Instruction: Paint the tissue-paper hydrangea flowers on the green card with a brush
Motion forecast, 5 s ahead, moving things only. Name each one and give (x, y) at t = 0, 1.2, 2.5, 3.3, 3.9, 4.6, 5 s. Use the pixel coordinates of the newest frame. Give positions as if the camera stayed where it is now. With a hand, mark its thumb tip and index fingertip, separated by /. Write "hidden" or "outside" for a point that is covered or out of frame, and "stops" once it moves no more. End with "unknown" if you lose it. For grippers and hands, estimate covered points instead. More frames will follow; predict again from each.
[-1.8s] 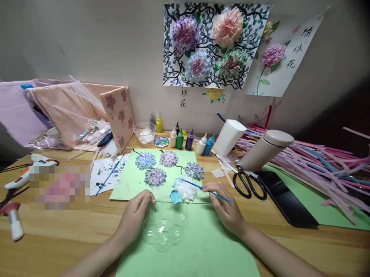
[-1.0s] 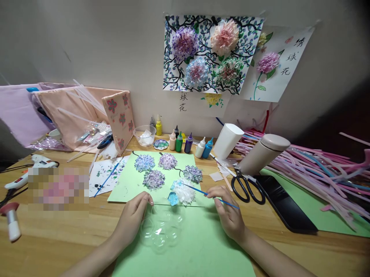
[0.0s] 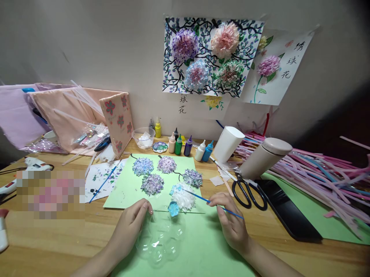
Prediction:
thin blue paintbrush: (212, 202) (213, 215) (214, 215) (206, 198) stops
right hand: (220, 207)/(211, 208) (226, 228)/(214, 222) (225, 223)/(213, 220) (212, 200)/(201, 196) (214, 202)/(203, 198) stops

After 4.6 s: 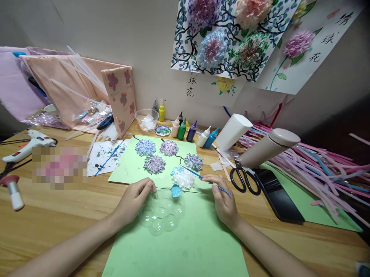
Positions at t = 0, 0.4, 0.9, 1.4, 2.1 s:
thin blue paintbrush: (206, 179) (206, 179) (209, 194) (202, 192) (207, 186)
clear flower-shaped paint palette: (161, 209) (161, 210) (161, 201) stops
left hand: (153, 182)/(154, 194) (153, 182)/(154, 194) (148, 177)/(151, 187) stops
right hand: (214, 185)/(203, 180) (213, 184)/(202, 178) (221, 203)/(209, 198) (211, 199)/(200, 196) (217, 189)/(206, 187)

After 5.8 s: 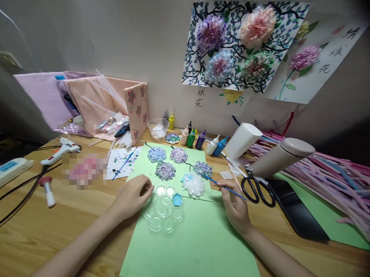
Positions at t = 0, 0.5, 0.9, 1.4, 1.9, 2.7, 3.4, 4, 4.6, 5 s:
thin blue paintbrush: (223, 186) (228, 186) (227, 185) (225, 184) (230, 187) (211, 203) (231, 191) (227, 187) (223, 186) (218, 185)
right hand: (222, 189)/(218, 185) (228, 186)/(222, 184) (230, 185)/(223, 184) (227, 183)/(221, 182) (233, 186)/(226, 185) (216, 208)/(206, 204) (237, 193)/(226, 191) (230, 186)/(220, 184) (227, 189)/(217, 184) (222, 189)/(213, 184)

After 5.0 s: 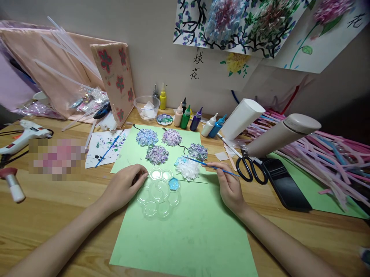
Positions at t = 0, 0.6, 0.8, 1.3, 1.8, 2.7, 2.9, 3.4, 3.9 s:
thin blue paintbrush: (213, 167) (214, 167) (218, 172) (205, 193) (206, 190) (210, 165) (210, 166) (211, 167) (216, 166)
right hand: (218, 170)/(207, 166) (220, 170)/(208, 167) (228, 176)/(218, 171) (212, 198)/(200, 195) (214, 193)/(203, 192) (216, 166)/(208, 169) (213, 167)/(205, 168) (213, 167)/(206, 169) (218, 166)/(210, 168)

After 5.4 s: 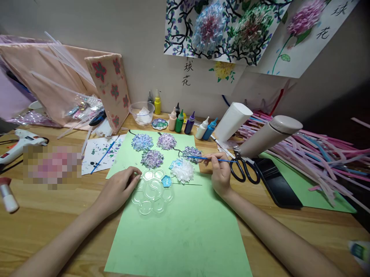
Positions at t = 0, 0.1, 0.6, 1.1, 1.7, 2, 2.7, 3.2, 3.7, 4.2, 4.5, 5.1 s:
thin blue paintbrush: (207, 158) (207, 158) (209, 160) (210, 162) (211, 162) (211, 162) (205, 184) (194, 189) (194, 188) (218, 165) (215, 167) (210, 163)
right hand: (213, 157)/(208, 159) (214, 156)/(206, 157) (214, 153)/(209, 160) (216, 157)/(208, 164) (214, 157)/(206, 165) (213, 157)/(206, 164) (208, 179)/(198, 185) (190, 187)/(186, 192) (190, 187)/(186, 191) (222, 158)/(212, 165) (217, 162)/(207, 168) (214, 157)/(205, 164)

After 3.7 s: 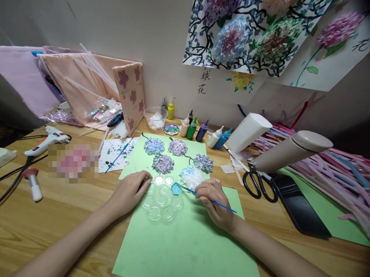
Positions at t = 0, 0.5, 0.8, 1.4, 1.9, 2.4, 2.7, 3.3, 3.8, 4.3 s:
thin blue paintbrush: (207, 199) (233, 177) (230, 179) (224, 174) (222, 172) (226, 174) (226, 174) (225, 174) (228, 184) (209, 198)
right hand: (203, 197)/(197, 201) (238, 171)/(225, 177) (232, 174)/(221, 180) (229, 168)/(218, 175) (229, 167)/(218, 174) (228, 169)/(217, 175) (227, 169)/(216, 175) (222, 169)/(212, 173) (229, 180)/(217, 180) (205, 197)/(198, 201)

